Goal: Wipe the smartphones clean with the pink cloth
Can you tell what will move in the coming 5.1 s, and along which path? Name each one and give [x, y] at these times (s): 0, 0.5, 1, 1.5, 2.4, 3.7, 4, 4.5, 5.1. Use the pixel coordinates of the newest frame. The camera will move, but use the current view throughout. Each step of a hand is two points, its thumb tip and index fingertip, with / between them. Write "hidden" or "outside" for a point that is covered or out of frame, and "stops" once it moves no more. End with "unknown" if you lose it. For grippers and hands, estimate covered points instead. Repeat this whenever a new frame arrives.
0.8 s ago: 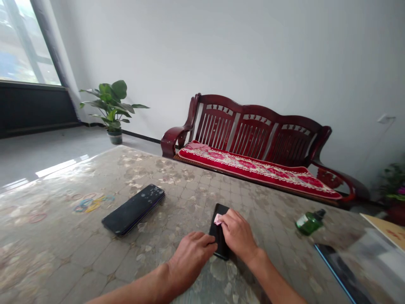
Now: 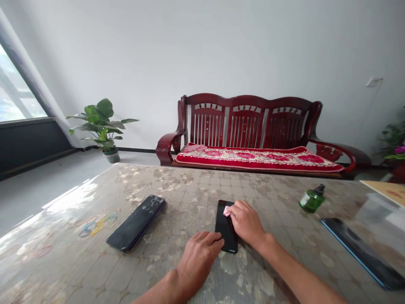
small pink cloth: [227, 211] [225, 211] [224, 205] [227, 204] [221, 210] [228, 229] [227, 224] [227, 228] [229, 220]
right hand: [232, 212]/[228, 216] [230, 211]/[225, 215] [228, 206]/[225, 210] [230, 206]/[227, 210] [226, 211]/[223, 216] [235, 229]/[228, 232] [235, 225]/[228, 229] [235, 229]/[229, 233] [235, 222]/[229, 225]

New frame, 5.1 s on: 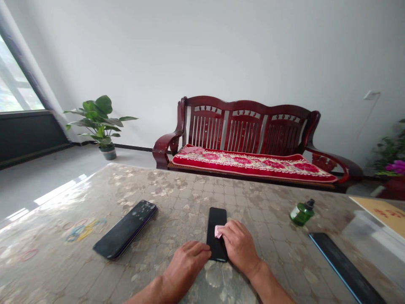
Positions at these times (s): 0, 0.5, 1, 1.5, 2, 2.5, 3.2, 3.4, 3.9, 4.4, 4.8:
small pink cloth: [218, 231] [221, 241] [220, 241] [221, 239] [219, 227] [218, 208] [210, 223] [210, 222] [213, 224] [217, 226] [216, 230]
right hand: [225, 234]/[219, 236] [228, 242]/[222, 247] [228, 243]/[222, 247] [227, 240]/[221, 245] [224, 227]/[220, 234] [222, 210]/[217, 214] [215, 221]/[211, 227] [214, 221]/[211, 226] [219, 222]/[214, 228] [223, 224]/[217, 229] [224, 228]/[218, 233]

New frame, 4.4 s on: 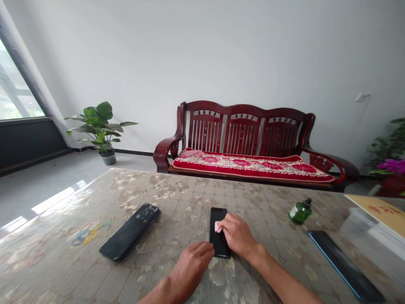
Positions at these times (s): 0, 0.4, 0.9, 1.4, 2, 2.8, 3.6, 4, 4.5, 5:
small pink cloth: [218, 226] [218, 231] [219, 240] [222, 234] [221, 232] [235, 224] [220, 240] [224, 225] [222, 223] [231, 227]
left hand: [213, 255]/[217, 257] [211, 255]/[217, 256] [214, 226]/[224, 225] [207, 230]/[221, 217] [208, 247]/[207, 230] [206, 252]/[207, 232] [206, 252]/[207, 231] [206, 253]/[208, 231] [206, 253]/[207, 231] [206, 250]/[208, 230]
right hand: [224, 224]/[219, 229] [226, 228]/[220, 233] [227, 241]/[220, 244] [228, 233]/[224, 241] [229, 232]/[222, 235] [238, 224]/[233, 227] [228, 241]/[222, 242] [229, 227]/[225, 228] [226, 224]/[222, 226] [236, 230]/[230, 231]

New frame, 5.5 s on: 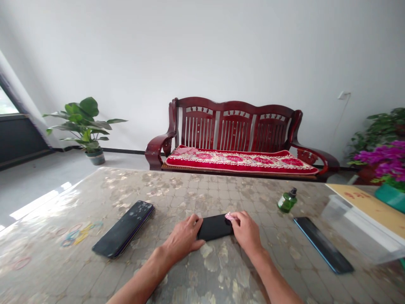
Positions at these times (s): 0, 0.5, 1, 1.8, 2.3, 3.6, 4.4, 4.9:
black smartphone with dark blue back: [215, 227] [216, 222] [215, 218] [212, 217] [212, 217] [213, 215] [213, 222] [214, 222]
small pink cloth: [229, 216] [233, 204] [205, 213] [217, 207] [230, 202] [234, 209] [230, 209] [226, 203]
left hand: [201, 239]/[204, 224] [202, 222]/[201, 222] [201, 218]/[198, 224] [198, 217]/[197, 220] [198, 216]/[198, 219] [196, 216]/[201, 211] [202, 215]/[201, 217] [200, 224]/[204, 226]
right hand: [232, 215]/[228, 217] [236, 207]/[234, 208] [211, 215]/[206, 216] [221, 209]/[215, 210] [232, 204]/[227, 203] [234, 206]/[229, 208] [233, 208]/[228, 209] [232, 202]/[225, 202]

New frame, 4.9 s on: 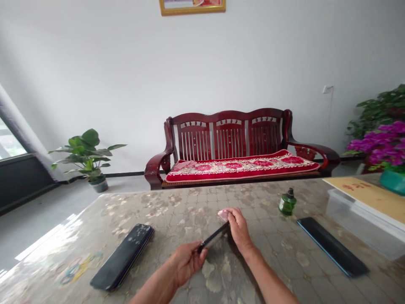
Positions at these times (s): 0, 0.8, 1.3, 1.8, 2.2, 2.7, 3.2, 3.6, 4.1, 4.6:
small pink cloth: [223, 214] [220, 209] [223, 217] [218, 217] [214, 220] [211, 230] [211, 231] [211, 232] [213, 235] [226, 226]
left hand: [201, 240]/[204, 242] [201, 237]/[204, 234] [202, 241]/[206, 236] [202, 241]/[206, 236] [202, 245]/[208, 238] [202, 259]/[207, 229] [196, 260]/[214, 220] [213, 227]/[217, 226] [210, 231]/[205, 231] [200, 229]/[198, 234]
right hand: [229, 212]/[223, 213] [226, 206]/[221, 206] [226, 219]/[221, 214] [222, 221]/[215, 220] [218, 226]/[209, 226] [218, 230]/[211, 233] [215, 232]/[210, 237] [217, 231]/[209, 234] [219, 232]/[213, 236] [229, 226]/[224, 226]

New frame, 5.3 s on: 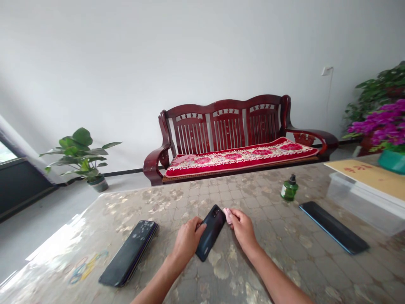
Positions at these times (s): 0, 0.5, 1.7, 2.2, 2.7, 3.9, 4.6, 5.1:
black smartphone with dark blue back: [210, 232] [219, 244] [222, 243] [222, 243] [221, 243] [223, 242] [223, 239] [224, 236]
small pink cloth: [228, 215] [223, 218] [218, 218] [218, 227] [216, 226] [221, 219] stops
left hand: [203, 226]/[204, 228] [213, 277]/[218, 234] [222, 277]/[222, 246] [222, 275]/[222, 246] [224, 273]/[224, 245] [221, 273]/[224, 244] [222, 273]/[223, 244] [225, 270]/[224, 241]
right hand: [228, 210]/[224, 212] [224, 214]/[220, 215] [221, 218]/[219, 222] [221, 224]/[219, 230] [219, 223]/[216, 230] [224, 217]/[221, 222] stops

